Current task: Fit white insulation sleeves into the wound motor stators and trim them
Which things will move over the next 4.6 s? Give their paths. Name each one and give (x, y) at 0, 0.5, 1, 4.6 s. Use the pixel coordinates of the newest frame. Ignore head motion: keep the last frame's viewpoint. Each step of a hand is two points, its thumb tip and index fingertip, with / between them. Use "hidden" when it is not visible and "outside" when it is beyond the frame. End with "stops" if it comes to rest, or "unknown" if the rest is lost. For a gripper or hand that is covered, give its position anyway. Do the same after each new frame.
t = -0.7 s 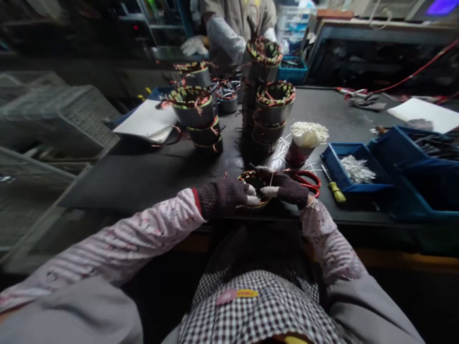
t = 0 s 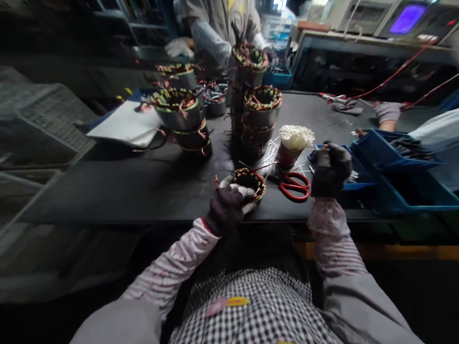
white insulation sleeve: hidden (257, 203) hidden (253, 153)
left hand: (256, 203)/(256, 197) (249, 194)/(248, 188) (253, 196)/(255, 196) (247, 197)/(248, 185)
right hand: (319, 151)/(317, 149) (271, 228)/(262, 219) (259, 204)/(255, 200) (269, 226)/(265, 217)

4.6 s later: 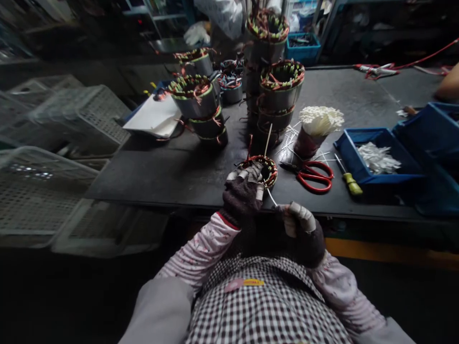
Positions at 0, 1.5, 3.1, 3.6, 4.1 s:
left hand: (260, 185)/(262, 173) (261, 181)/(257, 167) (267, 191)/(266, 177) (269, 196)/(269, 185) (271, 184)/(268, 185)
right hand: (282, 215)/(279, 206) (266, 181)/(261, 181) unknown

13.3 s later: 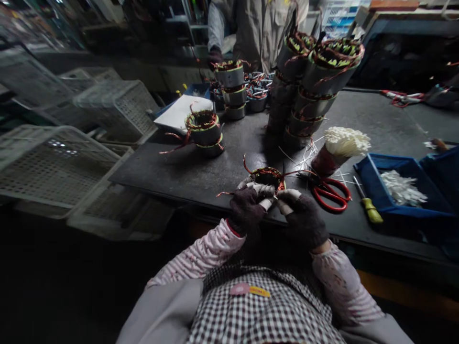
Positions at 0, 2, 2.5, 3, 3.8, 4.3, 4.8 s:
left hand: (272, 198)/(274, 194) (275, 209)/(280, 213) unknown

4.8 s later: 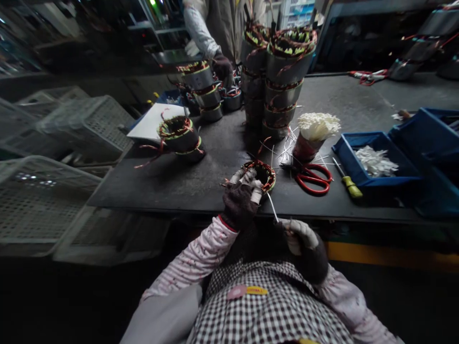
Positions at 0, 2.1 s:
left hand: (258, 186)/(259, 182) (267, 192)/(265, 187)
right hand: (286, 231)/(280, 226) (273, 198)/(272, 196)

